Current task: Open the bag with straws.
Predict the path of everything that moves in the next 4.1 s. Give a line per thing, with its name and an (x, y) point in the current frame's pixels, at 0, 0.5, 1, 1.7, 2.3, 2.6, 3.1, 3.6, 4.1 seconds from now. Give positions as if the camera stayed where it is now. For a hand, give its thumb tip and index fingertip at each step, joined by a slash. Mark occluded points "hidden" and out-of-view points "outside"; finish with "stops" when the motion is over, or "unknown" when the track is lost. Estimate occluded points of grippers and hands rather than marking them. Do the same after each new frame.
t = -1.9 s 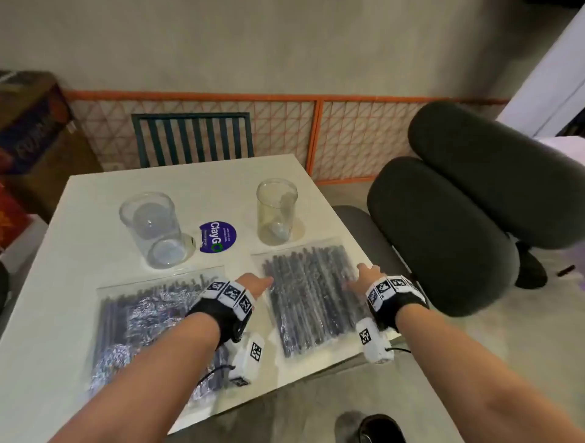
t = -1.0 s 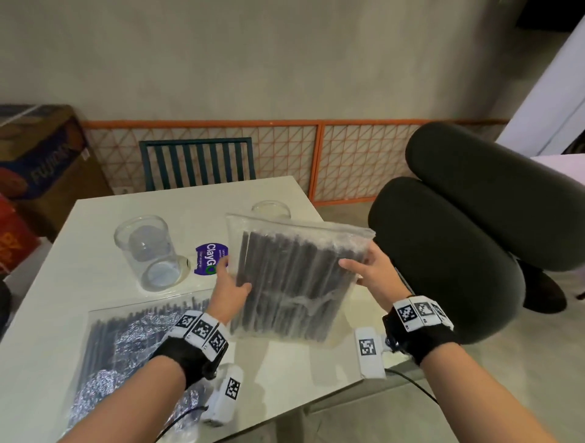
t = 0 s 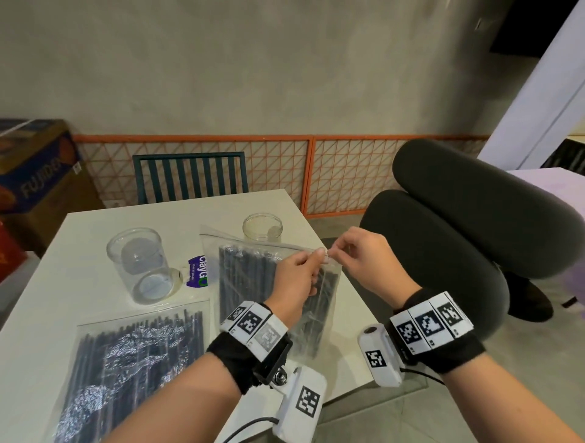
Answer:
clear zip bag: (267, 288) (263, 294) (285, 315) (274, 314) (272, 305) (269, 311) (262, 317) (270, 317) (270, 311)
bundle of wrapped black straws: (267, 292) (263, 297) (285, 317) (275, 317) (271, 312) (269, 321) (261, 327) (271, 327) (273, 311)
left hand: (324, 249)/(330, 261) (321, 261)/(331, 271) (295, 264)/(300, 269) (282, 262)/(287, 271) (258, 241)/(259, 255) (248, 262)/(250, 267) (232, 282)/(239, 288) (236, 246)/(237, 268) (239, 263)/(247, 277)
right hand: (329, 248)/(332, 251) (317, 248)/(321, 251) (331, 244)/(324, 248) (281, 240)/(278, 245) (267, 245)/(264, 251) (284, 232)/(278, 238) (271, 233)/(265, 238) (285, 246)/(300, 226) (317, 275)/(318, 271)

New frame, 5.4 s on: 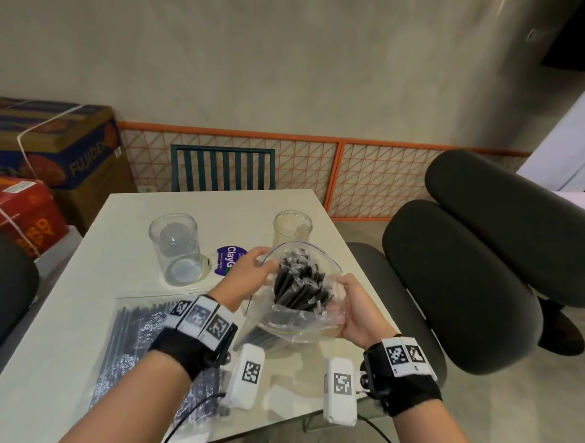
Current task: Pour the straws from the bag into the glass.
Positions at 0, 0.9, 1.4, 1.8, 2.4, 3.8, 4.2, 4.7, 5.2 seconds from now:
clear zip bag: (292, 311) (282, 325) (291, 305) (299, 292) (296, 305) (298, 314) (302, 314) (297, 219) (286, 145)
bundle of wrapped black straws: (294, 297) (283, 311) (290, 301) (300, 285) (298, 287) (294, 285) (302, 284) (301, 247) (286, 155)
left hand: (278, 258)/(277, 251) (276, 244)/(283, 258) (275, 282)/(273, 306) (282, 296)/(280, 289) (265, 290)/(270, 290) (270, 290)/(281, 297) (276, 300)/(290, 294) (284, 216)/(304, 240) (291, 165)/(289, 150)
right hand: (328, 276)/(314, 290) (307, 255)/(302, 265) (332, 260)/(323, 268) (328, 284)/(331, 270) (330, 284)/(332, 292) (328, 281)/(317, 287) (328, 276)/(315, 285) (316, 206)/(333, 239) (296, 181)/(294, 162)

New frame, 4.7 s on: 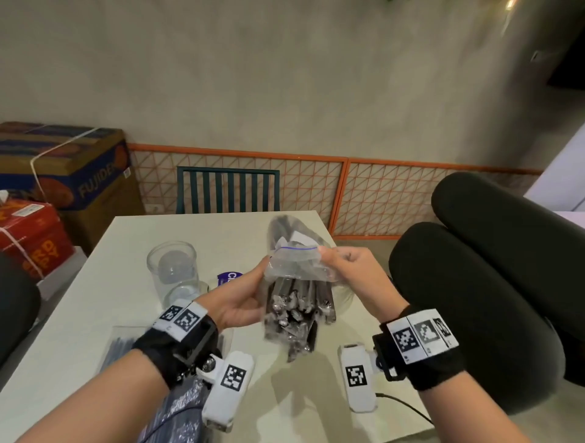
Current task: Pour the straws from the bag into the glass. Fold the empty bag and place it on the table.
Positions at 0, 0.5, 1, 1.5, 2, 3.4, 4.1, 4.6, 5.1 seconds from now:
clear zip bag: (294, 256) (285, 177) (296, 180) (294, 196) (286, 199) (303, 210) (304, 172) (333, 266) (341, 316)
bundle of wrapped black straws: (297, 288) (289, 196) (299, 194) (296, 214) (289, 217) (294, 255) stops
left hand: (281, 252)/(302, 275) (289, 198)/(288, 181) (303, 196)/(291, 178) (298, 207)/(289, 201) (291, 218)/(281, 202) (304, 214)/(292, 183) (276, 154)/(294, 160) (330, 221)/(338, 227) (281, 328)/(282, 339)
right hand: (312, 247)/(331, 278) (294, 214)/(293, 193) (304, 209)/(311, 173) (299, 220)/(305, 194) (295, 220)/(302, 198) (305, 230)/(319, 195) (346, 211)/(346, 206) (339, 224)/(342, 204) (375, 254)/(389, 259)

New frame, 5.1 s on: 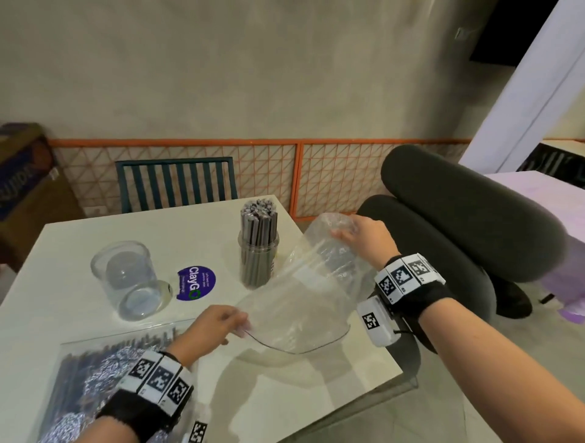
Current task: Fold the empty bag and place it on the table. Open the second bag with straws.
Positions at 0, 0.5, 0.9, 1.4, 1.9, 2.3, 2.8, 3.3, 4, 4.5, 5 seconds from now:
clear zip bag: (306, 292) (292, 293) (286, 291) (287, 287) (295, 299) (314, 309) (283, 353) (284, 351) (278, 341) (250, 348) (250, 348)
clear zip bag: (105, 379) (105, 379) (105, 379) (105, 379) (105, 379) (105, 379) (105, 379) (105, 379) (105, 379) (105, 379) (112, 422)
bundle of wrapped black straws: (105, 382) (105, 382) (105, 382) (105, 382) (105, 382) (105, 382) (105, 382) (105, 382) (105, 382) (105, 382) (113, 425)
left hand: (249, 313)/(252, 323) (264, 254)/(267, 257) (251, 254)/(255, 260) (227, 257)/(242, 262) (220, 259)/(242, 266) (277, 286)/(272, 284) (235, 319)/(231, 310) (232, 350)/(225, 337) (276, 400)/(272, 332) (198, 348)/(178, 318) (71, 433)/(47, 442)
right hand: (332, 228)/(346, 231) (330, 247)/(343, 218) (330, 289)/(325, 299) (343, 295)/(332, 298) (361, 302)/(355, 309) (344, 294)/(329, 298) (328, 324)/(328, 338) (334, 376)/(337, 362) (312, 393)/(296, 327) (249, 354)/(246, 328) (160, 383)/(180, 375)

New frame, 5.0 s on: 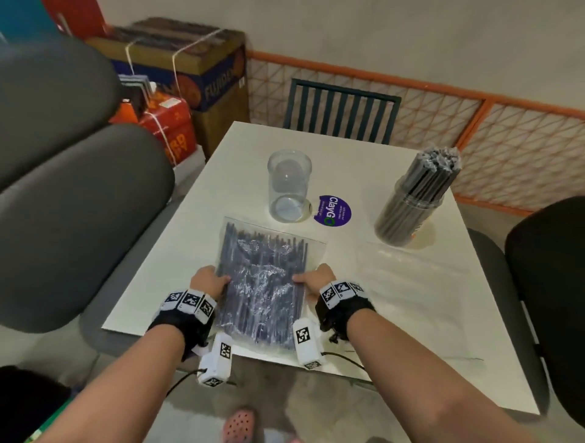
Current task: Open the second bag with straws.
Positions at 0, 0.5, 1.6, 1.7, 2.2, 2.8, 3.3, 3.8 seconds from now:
clear zip bag: (262, 285) (231, 223) (176, 246) (186, 245) (185, 237) (219, 240) (238, 235) (244, 245)
bundle of wrapped black straws: (262, 288) (231, 234) (177, 256) (186, 254) (183, 245) (216, 251) (235, 249) (243, 259)
left hand: (228, 277)/(213, 274) (239, 203)/(219, 182) (308, 198)/(312, 222) (311, 199)/(316, 222) (307, 206)/(310, 227) (294, 200)/(299, 216) (276, 189)/(281, 200) (265, 183)/(266, 195)
right hand: (289, 277)/(304, 280) (292, 245)/(291, 233) (325, 207)/(321, 219) (325, 206)/(321, 211) (306, 196)/(303, 204) (300, 185)/(297, 186) (316, 170)/(312, 170) (303, 169)/(296, 175)

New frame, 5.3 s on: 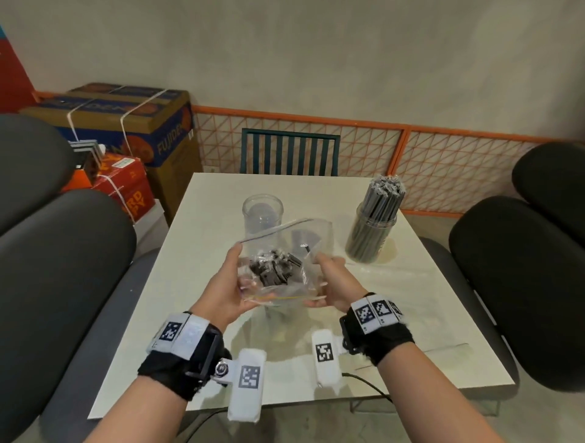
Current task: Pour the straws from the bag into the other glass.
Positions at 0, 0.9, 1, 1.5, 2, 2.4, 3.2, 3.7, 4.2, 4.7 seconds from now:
clear zip bag: (283, 269) (277, 276) (277, 277) (278, 287) (280, 286) (273, 294) (280, 299) (294, 267) (270, 168) (256, 103)
bundle of wrapped black straws: (276, 272) (271, 269) (272, 268) (273, 279) (269, 274) (272, 284) (266, 272) (281, 267) (282, 223) (265, 135)
left hand: (247, 245)/(260, 260) (246, 269)/(255, 267) (248, 274)/(257, 263) (243, 262)/(253, 271) (239, 262)/(257, 263) (240, 291)/(250, 284) (254, 295)/(273, 289) (266, 256)/(284, 255) (273, 177)/(287, 187) (262, 146)/(247, 118)
right hand: (309, 257)/(311, 258) (291, 256)/(317, 244) (303, 266)/(314, 258) (300, 259)/(294, 260) (313, 272)/(306, 273) (302, 265)/(289, 251) (302, 275)/(293, 273) (312, 234)/(312, 241) (279, 183)/(297, 156) (259, 141)/(265, 103)

